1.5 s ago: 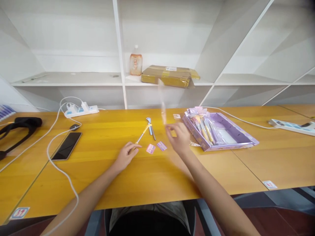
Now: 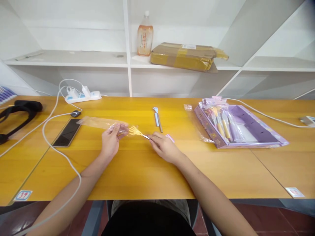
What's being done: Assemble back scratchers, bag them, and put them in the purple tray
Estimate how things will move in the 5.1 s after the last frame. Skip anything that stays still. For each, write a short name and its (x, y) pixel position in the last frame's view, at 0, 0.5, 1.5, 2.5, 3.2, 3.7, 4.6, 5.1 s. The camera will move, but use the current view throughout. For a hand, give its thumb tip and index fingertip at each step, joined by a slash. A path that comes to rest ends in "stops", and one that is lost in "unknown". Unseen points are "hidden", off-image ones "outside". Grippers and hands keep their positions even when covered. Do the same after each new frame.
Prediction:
yellow back scratcher: (147, 138) (144, 139) (130, 132) (128, 129) (133, 130) (137, 127) (136, 129) (138, 165)
clear plastic bag: (107, 125) (122, 126) (126, 131) (127, 128) (131, 129) (135, 124) (134, 125) (138, 164)
left hand: (120, 123)/(124, 126) (133, 131)/(134, 135) (145, 145)/(147, 148) (137, 135)/(139, 139) (143, 142)/(142, 141) (145, 147)/(146, 141) (145, 149)/(147, 139) (127, 131)/(127, 127)
right hand: (151, 141)/(145, 138) (148, 143)/(143, 142) (143, 146)/(144, 138) (143, 148)/(140, 139) (144, 145)/(140, 146) (143, 147)/(145, 139) (146, 146)/(149, 147) (156, 192)/(156, 189)

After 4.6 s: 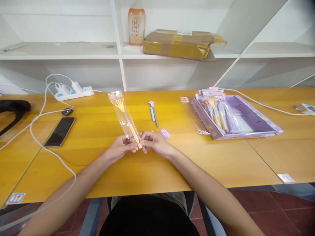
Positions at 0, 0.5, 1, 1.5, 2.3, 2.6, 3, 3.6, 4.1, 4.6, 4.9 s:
yellow back scratcher: (129, 125) (132, 162) (136, 176) (138, 181) (138, 183) (138, 183) (138, 182) (139, 186) (138, 186) stops
clear plastic bag: (127, 121) (131, 162) (136, 176) (138, 181) (138, 183) (138, 183) (138, 182) (139, 186) (139, 186) (137, 184) (136, 185)
small pink label: hidden (153, 137) (151, 137) (150, 138) (153, 147) (152, 143) (154, 148) (141, 135) (141, 137) (136, 138) (139, 139)
left hand: (139, 145)/(141, 135) (120, 127)/(120, 123) (129, 129)/(125, 131) (133, 132)/(130, 136) (134, 133)/(133, 137) (134, 133)/(132, 138) (134, 133)/(132, 138) (143, 145)/(143, 138) (142, 144)/(144, 141) (142, 141)/(143, 140) (142, 142)/(142, 138)
right hand: (139, 142)/(143, 143) (150, 189)/(151, 185) (148, 141)/(153, 134) (149, 142)/(151, 136) (152, 152)/(153, 146) (154, 147)/(153, 139) (150, 152)/(155, 147) (141, 137)/(142, 134) (142, 139)/(145, 137) (141, 140)/(140, 138) (145, 133)/(141, 138)

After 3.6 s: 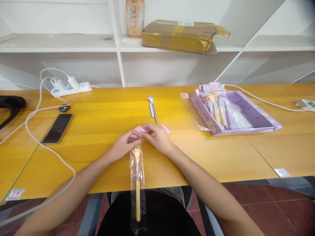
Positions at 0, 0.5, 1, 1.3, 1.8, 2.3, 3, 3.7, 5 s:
yellow back scratcher: (137, 182) (137, 181) (136, 179) (135, 180) (134, 178) (133, 178) (133, 180) (137, 171) (213, 108)
clear plastic bag: (138, 182) (137, 181) (136, 179) (135, 180) (134, 178) (133, 178) (133, 180) (137, 171) (213, 108)
small pink label: (139, 131) (140, 133) (135, 135) (137, 135) (138, 132) (138, 135) (137, 137) (133, 131) hidden
left hand: (141, 141)/(142, 134) (141, 140)/(143, 138) (140, 138)/(142, 136) (140, 138)/(141, 134) (141, 139)/(140, 128) (138, 139)/(134, 121) (140, 141)/(140, 135) (136, 135)/(134, 126) (127, 126)/(128, 127)
right hand: (140, 133)/(140, 130) (141, 135)/(144, 133) (140, 136)/(139, 134) (144, 129)/(140, 134) (150, 125)/(139, 128) (150, 124)/(140, 121) (138, 136)/(139, 132) (138, 134)/(140, 132) (203, 101)/(203, 104)

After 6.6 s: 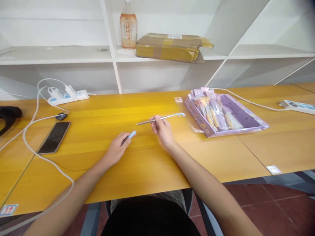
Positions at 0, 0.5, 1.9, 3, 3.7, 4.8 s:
metal rod with blue claw: (161, 119) (157, 122) (151, 131) (150, 136) (152, 141) (159, 148)
light blue scratcher handle: (129, 137) (130, 138) (132, 142) (134, 144) (135, 144) (94, 156)
left hand: (131, 138)/(134, 137) (132, 138)/(135, 138) (134, 141)/(138, 140) (136, 144)/(139, 144) (134, 144)/(138, 140) (101, 154)/(100, 154)
right hand: (157, 115)/(151, 120) (152, 118)/(147, 126) (159, 116)/(148, 126) (152, 126)/(143, 136) (159, 138)/(153, 133) (209, 141)/(198, 139)

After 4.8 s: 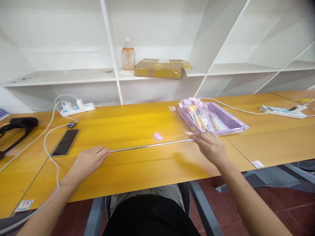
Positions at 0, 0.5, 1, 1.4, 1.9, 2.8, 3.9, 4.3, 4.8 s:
metal rod with blue claw: (155, 145) (158, 151) (156, 153) (150, 157) (145, 165) (157, 160) (154, 163) (143, 172) (143, 172)
light blue scratcher handle: (102, 154) (98, 161) (96, 164) (122, 165) (125, 169) (84, 175) (116, 178) (122, 176) (121, 176)
left hand: (107, 153)/(106, 155) (103, 161)/(104, 160) (100, 164)/(99, 166) (133, 163)/(130, 164) (135, 169)/(134, 171) (93, 173)/(94, 177) (128, 176)/(127, 176) (132, 177)/(132, 177) (133, 176)/(133, 178)
right hand: (196, 140)/(189, 139) (211, 146)/(208, 143) (208, 146)/(204, 144) (165, 158)/(156, 151) (151, 165)/(147, 163) (209, 152)/(203, 151) (173, 160)/(169, 157) (150, 172)/(146, 171) (149, 172)/(146, 172)

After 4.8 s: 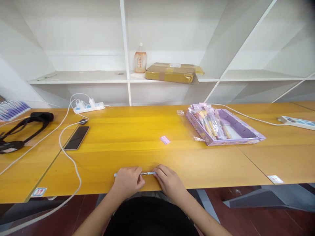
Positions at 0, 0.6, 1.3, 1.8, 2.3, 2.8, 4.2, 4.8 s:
metal rod with blue claw: (150, 173) (161, 166) (173, 162) (165, 137) (143, 124) (142, 123) (151, 126) (140, 134)
light blue scratcher handle: (127, 174) (88, 171) (104, 169) (131, 143) (132, 135) (134, 134) (142, 137) (151, 139)
clear plastic bag: (188, 126) (188, 126) (188, 126) (188, 126) (188, 126) (185, 121) (138, 129) (119, 127)
left hand: (139, 176)/(138, 177) (96, 172)/(97, 174) (102, 169)/(105, 170) (133, 145)/(131, 148) (134, 132)/(134, 138) (137, 135)/(135, 139) (144, 142)/(145, 143) (126, 128)/(127, 128)
right hand: (156, 174)/(152, 173) (222, 163)/(216, 162) (230, 158)/(229, 155) (187, 136)/(184, 134) (166, 130)/(167, 131) (184, 129)/(189, 126) (149, 128)/(148, 131) (144, 137)/(140, 138)

